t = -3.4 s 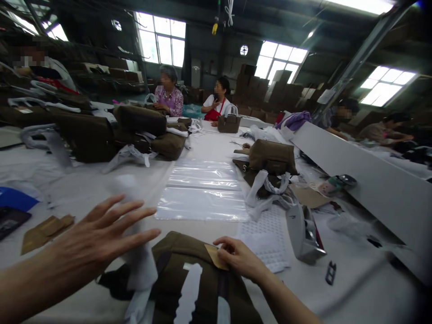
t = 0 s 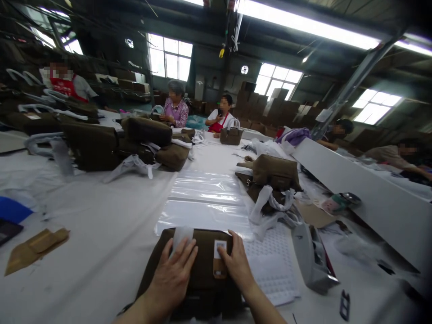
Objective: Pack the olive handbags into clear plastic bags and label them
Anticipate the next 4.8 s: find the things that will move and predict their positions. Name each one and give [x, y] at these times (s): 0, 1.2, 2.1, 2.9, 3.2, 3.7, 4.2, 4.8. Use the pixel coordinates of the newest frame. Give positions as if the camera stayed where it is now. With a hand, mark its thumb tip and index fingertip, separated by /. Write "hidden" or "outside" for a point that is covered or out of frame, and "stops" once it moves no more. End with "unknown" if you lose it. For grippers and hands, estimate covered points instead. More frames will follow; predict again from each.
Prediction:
olive handbag with wrapped handles and hang tag: [194, 270] [193, 257] [195, 258] [193, 269] [197, 256] stops
left hand: [192, 267]/[200, 250] [200, 256]/[200, 234] [151, 223]/[149, 220] [160, 253]/[165, 235] [150, 216]/[152, 214] [185, 212]/[182, 216] [185, 212]/[190, 205] [182, 205]/[189, 205]
right hand: [223, 246]/[228, 232] [201, 250]/[200, 230] [224, 237]/[222, 228] [201, 240]/[198, 224] [232, 219]/[230, 216] [222, 228]/[221, 225] [228, 215]/[227, 220] [232, 215]/[229, 217]

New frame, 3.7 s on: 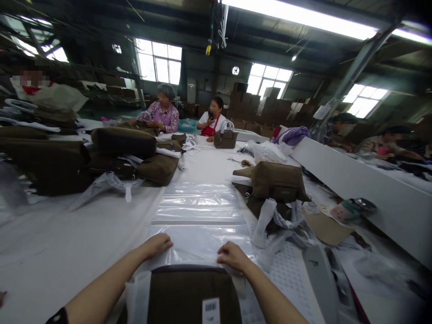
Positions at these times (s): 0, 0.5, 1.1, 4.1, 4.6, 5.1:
olive handbag with wrapped handles and hang tag: [189, 297] [189, 297] [189, 297] hidden outside outside
clear plastic bag: [194, 247] [197, 248] [197, 249] hidden outside outside
left hand: [172, 244]/[168, 249] [170, 247]/[177, 236] [165, 239]/[175, 236] unknown
right hand: [220, 261]/[218, 256] [226, 244]/[224, 250] [231, 244]/[227, 247] unknown

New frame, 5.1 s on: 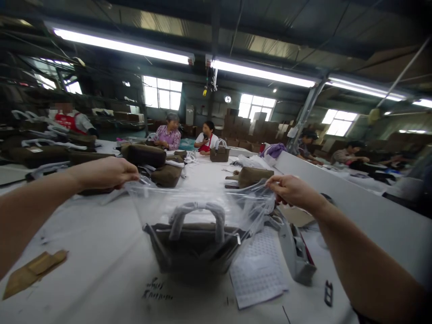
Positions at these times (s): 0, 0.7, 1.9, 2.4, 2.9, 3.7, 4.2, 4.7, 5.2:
olive handbag with wrapped handles and hang tag: [196, 249] [188, 244] [191, 211] [187, 244] [188, 242] stops
clear plastic bag: [198, 229] [192, 228] [191, 198] [187, 265] [188, 260] [190, 252] stops
white sheet of sticker labels: [258, 279] [258, 279] [258, 279] [258, 279] [258, 279] [263, 280] [270, 264] [271, 265] [255, 260]
left hand: [141, 180]/[131, 183] [134, 179]/[134, 177] [148, 166]/[149, 174] [154, 268]/[151, 280] unknown
right hand: [266, 186]/[265, 190] [259, 191]/[258, 192] [236, 174]/[235, 181] [224, 257]/[224, 272] [262, 285]/[247, 271] [283, 295]/[277, 285] [254, 269]/[254, 266] [253, 270]/[254, 270] [255, 257]/[256, 262]

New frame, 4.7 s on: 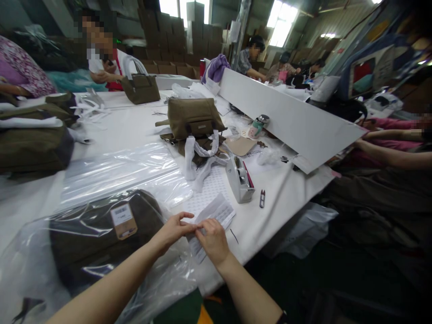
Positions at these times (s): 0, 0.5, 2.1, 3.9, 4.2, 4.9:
olive handbag with wrapped handles and hang tag: [105, 238] [105, 238] [95, 246] [47, 270] [1, 304] [28, 287]
clear plastic bag: [108, 257] [108, 257] [98, 249] [37, 255] outside outside
white sheet of sticker labels: [211, 221] [202, 230] stops
small white sticker label: hidden [191, 225] hidden hidden hidden outside
left hand: [198, 225]/[194, 218] [179, 229]/[180, 221] [6, 271]/[17, 252] unknown
right hand: [196, 230]/[197, 231] [190, 227]/[193, 229] [35, 231]/[39, 229] [130, 187]/[135, 190] [123, 185]/[132, 178] [87, 83]/[110, 117]

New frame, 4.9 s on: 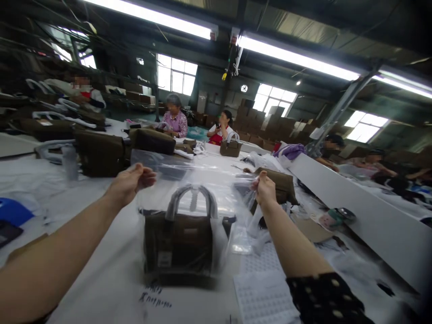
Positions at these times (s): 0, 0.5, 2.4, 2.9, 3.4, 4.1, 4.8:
olive handbag with wrapped handles and hang tag: [184, 245] [192, 221] [197, 233] stops
clear plastic bag: [189, 225] [193, 235] [197, 255] [197, 255] [197, 255] [197, 255] [200, 264]
left hand: [143, 163]/[150, 171] [145, 252]/[149, 263] unknown
right hand: [266, 166]/[259, 178] [252, 254]/[250, 269] [349, 285]/[346, 279] [341, 300]/[339, 313] outside [180, 257]/[184, 248] [233, 317]/[223, 310]

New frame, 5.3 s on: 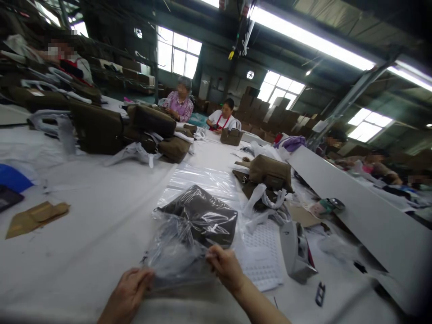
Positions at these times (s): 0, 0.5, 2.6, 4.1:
left hand: [154, 277]/[157, 278] [140, 285]/[141, 292] [183, 249]/[187, 234] [168, 229]/[173, 232]
right hand: [209, 255]/[208, 260] [190, 237]/[192, 240] [303, 264]/[310, 274] [192, 261]/[187, 254]

